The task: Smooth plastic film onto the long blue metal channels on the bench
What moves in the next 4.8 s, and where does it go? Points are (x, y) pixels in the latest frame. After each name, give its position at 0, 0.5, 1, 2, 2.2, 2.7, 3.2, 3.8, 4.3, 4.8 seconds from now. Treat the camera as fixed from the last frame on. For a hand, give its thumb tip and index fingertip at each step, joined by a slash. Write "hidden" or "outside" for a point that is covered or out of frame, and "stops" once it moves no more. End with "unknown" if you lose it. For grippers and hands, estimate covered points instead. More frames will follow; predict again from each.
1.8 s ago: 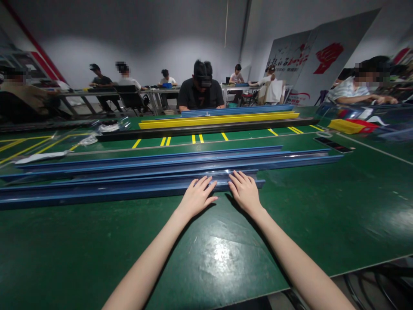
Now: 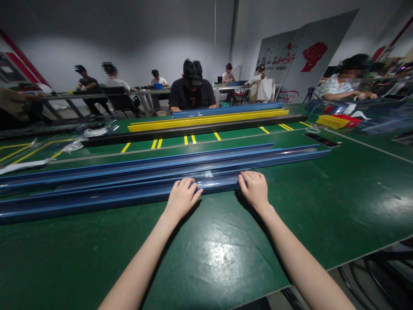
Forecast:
clear plastic film strip: (120, 195) (121, 196) (121, 195) (120, 196) (119, 196) (121, 196) (120, 196) (121, 196) (125, 196) (128, 194)
left hand: (201, 190)/(198, 188) (205, 195)/(208, 185) (200, 189)/(198, 188) (200, 189)/(199, 189) (195, 185)/(190, 189) (205, 195)/(208, 186) (198, 188)/(196, 189) (213, 196)/(215, 186) (232, 190)/(234, 180) (230, 192)/(232, 180)
right hand: (240, 177)/(238, 178) (225, 187)/(223, 181) (233, 181)/(231, 181) (233, 184)/(232, 182) (237, 181)/(237, 184) (223, 191)/(220, 185) (235, 182)/(233, 184) (242, 177)/(238, 178) (259, 169)/(252, 175) (257, 165)/(251, 173)

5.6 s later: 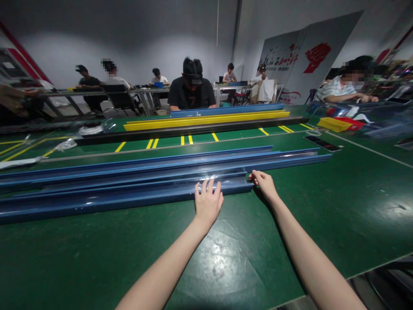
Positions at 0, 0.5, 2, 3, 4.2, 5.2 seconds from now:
right hand: (252, 171)/(250, 178) (249, 172)/(250, 179) (247, 176)/(247, 180) (247, 178)/(247, 181) (246, 178)/(247, 182) (249, 180)/(245, 180)

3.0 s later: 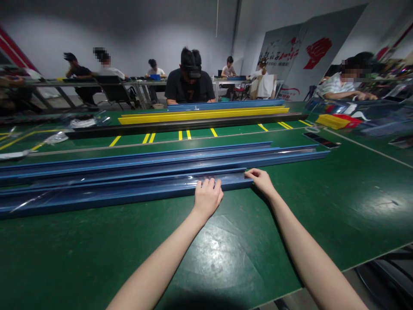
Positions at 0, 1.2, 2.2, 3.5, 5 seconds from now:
right hand: (246, 174)/(246, 177) (245, 174)/(246, 178) (248, 176)/(244, 176) (249, 178)/(242, 176) (254, 176)/(244, 175)

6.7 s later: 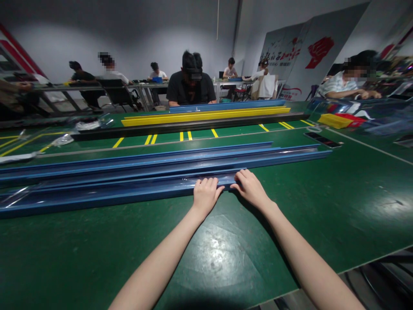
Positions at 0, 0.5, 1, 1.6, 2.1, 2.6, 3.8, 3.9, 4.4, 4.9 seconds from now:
long blue metal channel: (107, 195) (107, 195) (111, 194) (118, 192) stops
clear plastic film strip: (114, 191) (113, 191) (118, 189) (125, 188) stops
right hand: (231, 184)/(235, 183) (230, 185)/(231, 184) (235, 182)/(237, 183) (249, 182)/(250, 181) (235, 186)/(240, 183) (235, 186)/(237, 178) (236, 184)/(236, 179) (236, 185)/(236, 179) (232, 185)/(233, 182) (231, 185)/(233, 184)

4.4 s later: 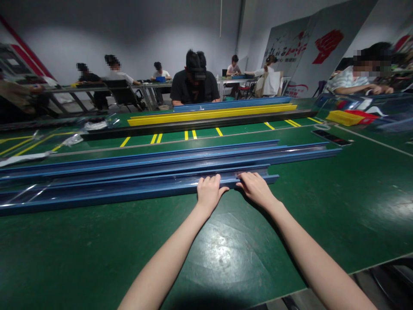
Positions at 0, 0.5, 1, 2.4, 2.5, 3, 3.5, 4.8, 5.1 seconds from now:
long blue metal channel: (129, 190) (129, 190) (129, 190) (141, 189) stops
clear plastic film strip: (136, 186) (136, 186) (135, 187) (148, 185) stops

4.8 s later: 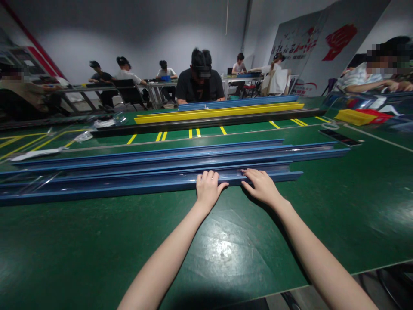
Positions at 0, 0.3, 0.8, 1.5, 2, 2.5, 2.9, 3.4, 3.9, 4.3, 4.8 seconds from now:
left hand: (227, 184)/(218, 180) (227, 184)/(218, 180) (227, 184)/(218, 182) (228, 183)/(219, 178) (224, 183)/(217, 177) (208, 187)/(201, 178) (202, 187)/(195, 179) (203, 186)/(195, 183) (203, 186)/(194, 184) (203, 186)/(195, 184) (203, 186)/(196, 180)
right hand: (243, 182)/(242, 175) (243, 182)/(242, 175) (244, 182)/(242, 175) (242, 182)/(242, 177) (244, 177)/(242, 177) (245, 176)/(244, 176) (246, 176)/(247, 179) (235, 177)/(237, 182) (216, 175)/(219, 183) (211, 178)/(216, 184) (211, 179)/(210, 179)

